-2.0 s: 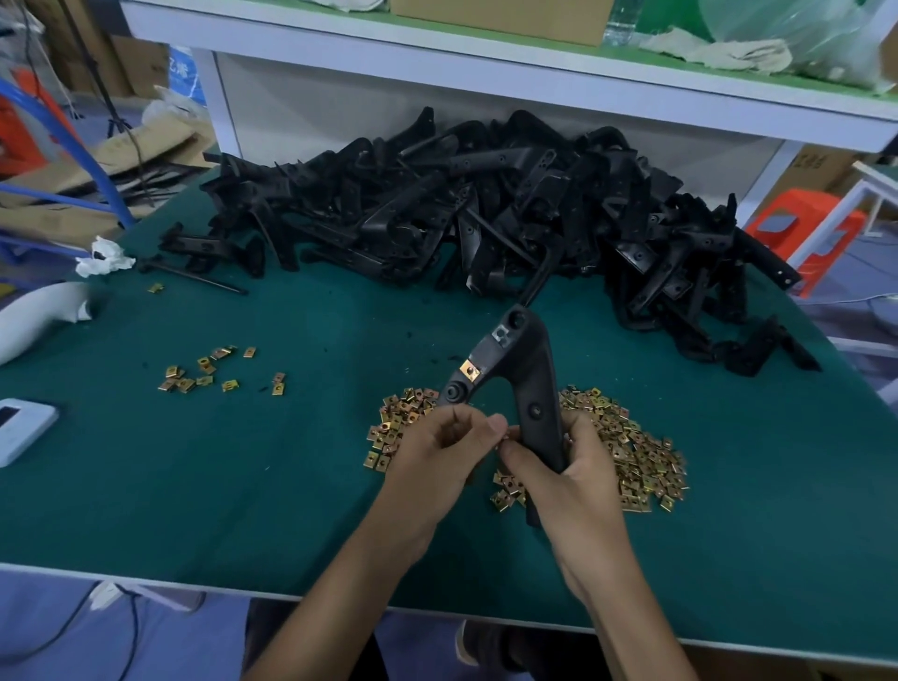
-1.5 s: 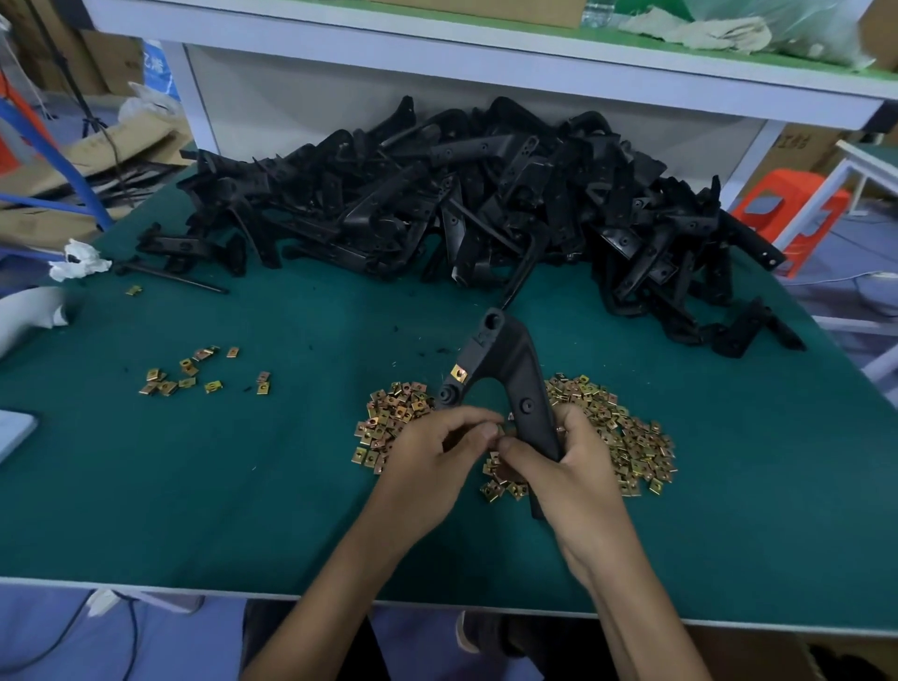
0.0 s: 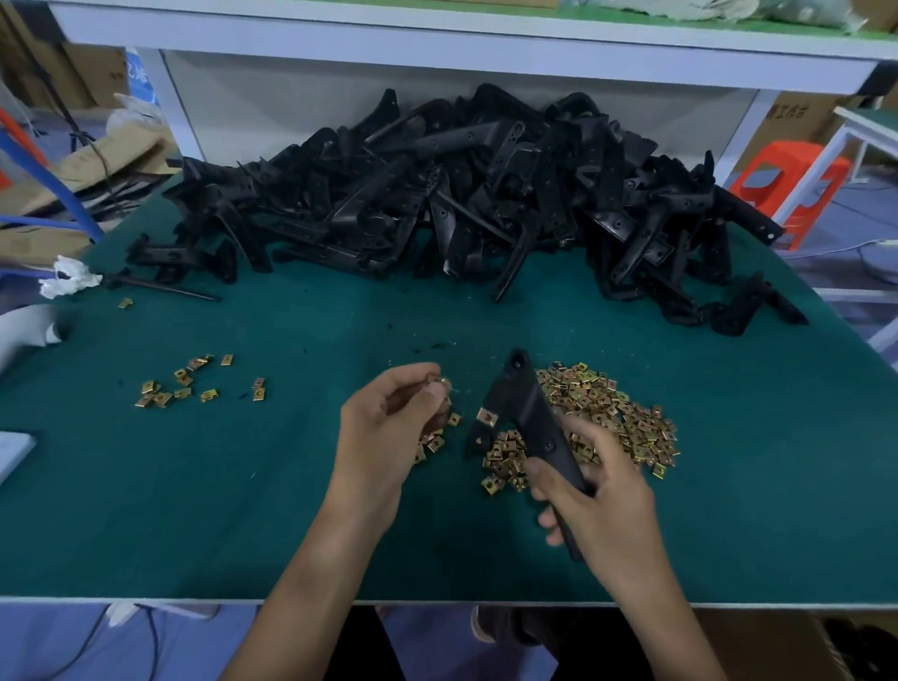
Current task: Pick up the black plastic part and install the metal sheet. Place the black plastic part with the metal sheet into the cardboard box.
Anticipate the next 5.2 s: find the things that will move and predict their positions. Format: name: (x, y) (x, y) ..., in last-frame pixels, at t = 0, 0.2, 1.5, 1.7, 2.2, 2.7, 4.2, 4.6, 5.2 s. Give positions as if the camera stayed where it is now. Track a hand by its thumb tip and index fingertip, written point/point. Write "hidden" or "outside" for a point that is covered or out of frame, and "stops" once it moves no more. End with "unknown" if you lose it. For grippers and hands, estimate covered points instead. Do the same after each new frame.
black angled plastic part: (529, 411) (536, 434) (532, 443) (534, 442) (546, 436) (585, 426) hidden hidden hidden
black angled plastic part: (521, 250) (521, 250) (521, 250) (521, 250) (521, 250) (521, 250) (521, 250) (521, 250) (557, 289)
small brass metal clip: (443, 385) (484, 385) (501, 407) (512, 411) (517, 413) (573, 390) hidden hidden hidden
left hand: (434, 387)/(438, 372) (471, 384)/(484, 380) (490, 404)/(504, 405) (506, 414)/(517, 410) (534, 428)/(513, 418) (552, 435)/(535, 409) (547, 463)/(560, 447) (481, 327)/(480, 323) (557, 355)/(562, 363)
right hand: (527, 464)/(550, 421) (537, 493)/(561, 436) (531, 493)/(552, 449) (530, 492)/(550, 450) (534, 494)/(562, 444) (582, 481)/(574, 460) (885, 656)/(879, 630) (602, 469)/(599, 455) (617, 467)/(605, 467)

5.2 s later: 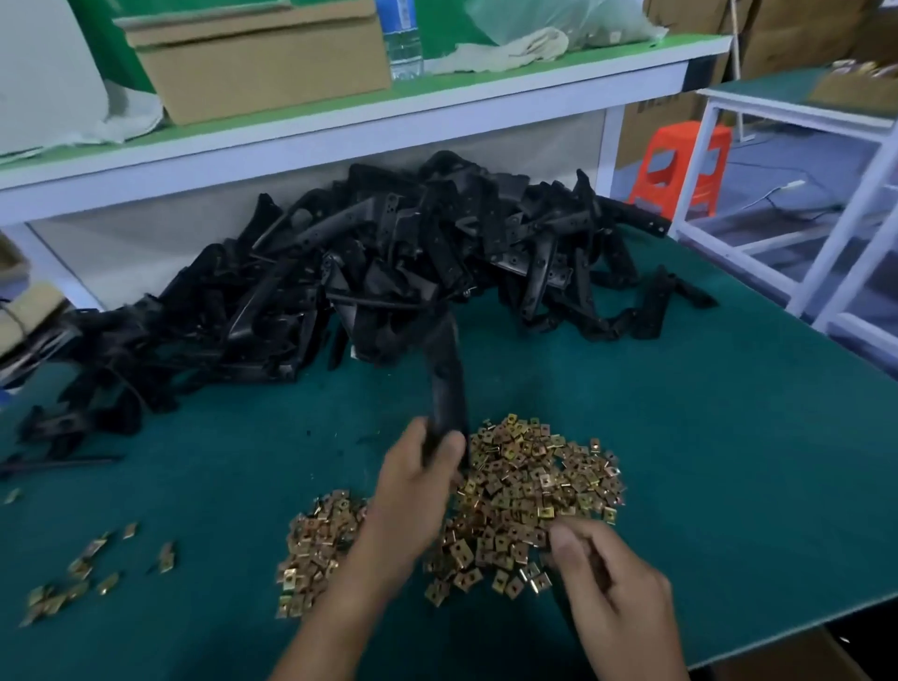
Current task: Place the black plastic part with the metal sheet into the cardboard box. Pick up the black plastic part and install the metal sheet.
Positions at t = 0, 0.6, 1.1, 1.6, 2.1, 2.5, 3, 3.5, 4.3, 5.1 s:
black angled plastic part: (443, 362) (570, 527) (483, 566) (472, 574) (465, 581) (463, 584) (461, 581) (466, 570) stops
small brass metal clip: hidden hidden (401, 518) (397, 527) (418, 547) (419, 557) (415, 567) (430, 544) stops
left hand: (460, 433)/(470, 439) (407, 551)/(414, 525) (400, 525)/(395, 510) (388, 533)/(406, 518) (406, 546)/(416, 534) (428, 576)/(418, 534) (430, 576)/(430, 551) (362, 499)/(361, 503) (379, 497)/(375, 492) (386, 485)/(404, 486)
right hand: (549, 541)/(538, 544) (540, 566)/(542, 513) (476, 613)/(498, 539) (472, 618)/(490, 552) (472, 623)/(486, 551) (471, 616)/(488, 550) stops

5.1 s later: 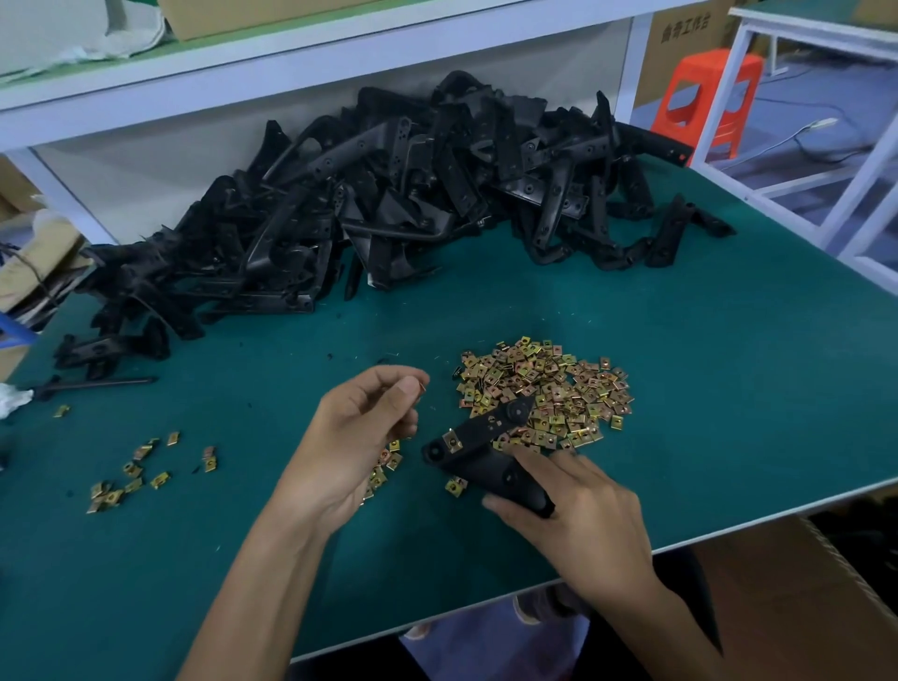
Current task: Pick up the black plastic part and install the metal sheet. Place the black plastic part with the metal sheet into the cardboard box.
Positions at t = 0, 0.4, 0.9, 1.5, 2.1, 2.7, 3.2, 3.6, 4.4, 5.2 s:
black angled plastic part: (484, 461) (487, 463) (483, 463) (479, 471) (476, 468) (478, 469) (492, 462) (494, 463) (610, 440) hidden
small brass metal clip: (452, 441) (451, 443) (447, 451) (439, 464) (439, 455) (441, 449) (442, 444) (443, 440) (612, 398) hidden
small brass metal clip: (422, 385) (461, 392) (484, 403) (479, 420) (472, 414) (479, 418) (481, 425) (483, 418) (663, 410) hidden
left hand: (412, 385)/(430, 384) (450, 391)/(468, 390) (479, 411)/(485, 398) (471, 423)/(480, 417) (469, 420)/(477, 408) (476, 422)/(484, 407) (494, 439)/(487, 408) (497, 447)/(482, 412) (500, 456)/(499, 416) (485, 467)/(494, 457)
right hand: (493, 494)/(507, 453) (492, 498)/(506, 451) (489, 502)/(505, 449) (487, 506)/(503, 452) (487, 505)/(501, 454) (486, 503)/(500, 455) (491, 497)/(501, 449) (489, 493)/(505, 444) (603, 504)/(643, 460) (776, 506)/(796, 468)

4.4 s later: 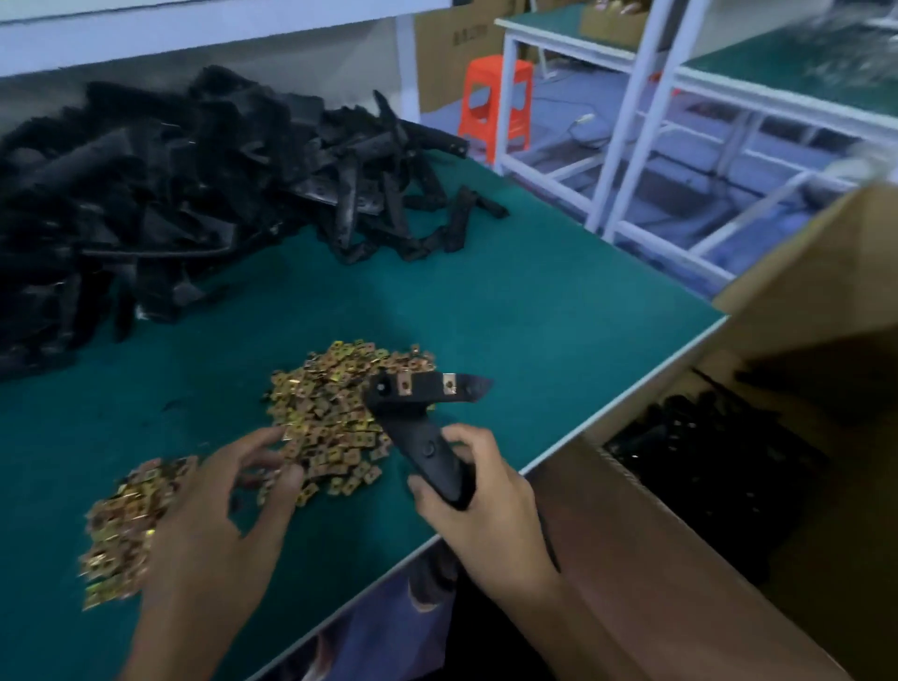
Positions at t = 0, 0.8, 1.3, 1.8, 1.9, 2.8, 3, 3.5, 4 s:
black angled plastic part: hidden hidden (133, 271) (77, 215) (20, 182) (318, 405) (308, 416) (288, 450) (260, 488)
small brass metal clip: hidden hidden hidden hidden hidden hidden hidden (191, 448) (151, 440)
left hand: (297, 474)/(287, 433) (293, 489)/(300, 476) (151, 316)/(160, 358) (95, 306)/(91, 330) (65, 305)/(61, 333) (255, 506)/(261, 495) (208, 496)/(207, 476) (196, 452)/(189, 445) (148, 437)/(168, 443)
right hand: (411, 486)/(441, 434) (550, 438)/(561, 402) (360, 475)/(359, 467) (357, 461)/(359, 467) (360, 460)/(360, 470) (322, 485)/(331, 421) (323, 496)/(326, 426) (315, 517)/(307, 443) (285, 531)/(298, 469)

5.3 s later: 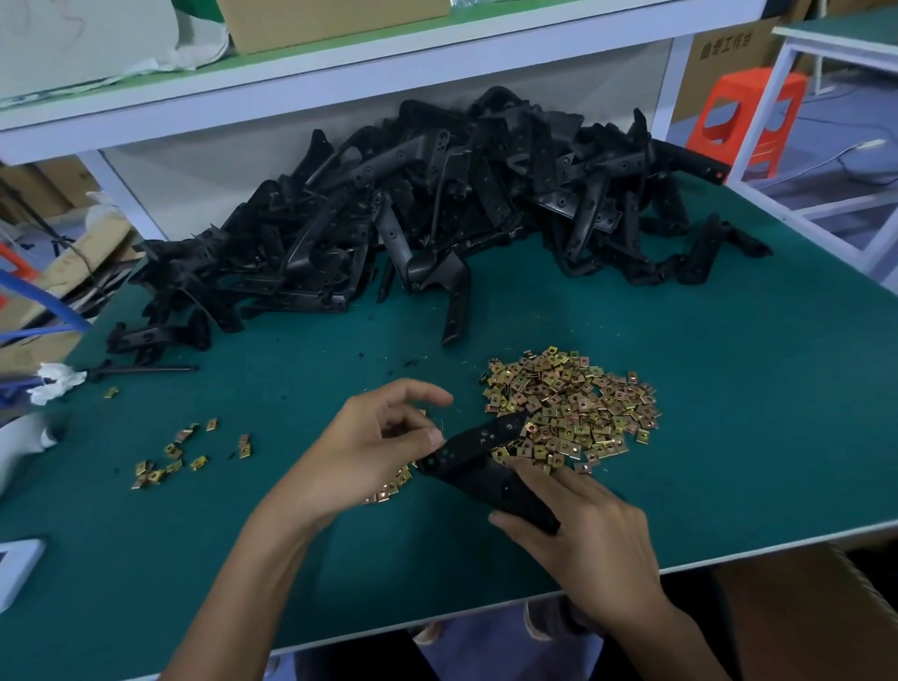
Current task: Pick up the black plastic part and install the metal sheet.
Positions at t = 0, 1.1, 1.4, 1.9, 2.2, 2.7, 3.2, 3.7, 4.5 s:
black angled plastic part: (474, 469) (502, 447) (507, 440) (504, 441) (503, 443) (494, 448) (492, 454) (489, 454) (496, 458)
small brass metal clip: (436, 433) (473, 417) (488, 408) (483, 409) (481, 411) (473, 417) (468, 423) (466, 425) hidden
small brass metal clip: hidden hidden hidden hidden hidden (469, 357) (482, 363) (486, 377) (514, 406)
left hand: (439, 431)/(451, 402) (477, 429)/(468, 410) (481, 366)/(494, 368) (489, 363)/(491, 369) (464, 353)/(469, 362) (465, 356)/(475, 350) (477, 366)/(472, 355) (471, 367)/(499, 375) (507, 413)/(519, 400)
right hand: (499, 513)/(510, 464) (512, 497)/(531, 456) (523, 486)/(539, 447) (521, 486)/(537, 446) (511, 492)/(533, 445) (514, 494)/(533, 450) (514, 498)/(529, 457) (510, 499)/(527, 458) (507, 501)/(522, 456)

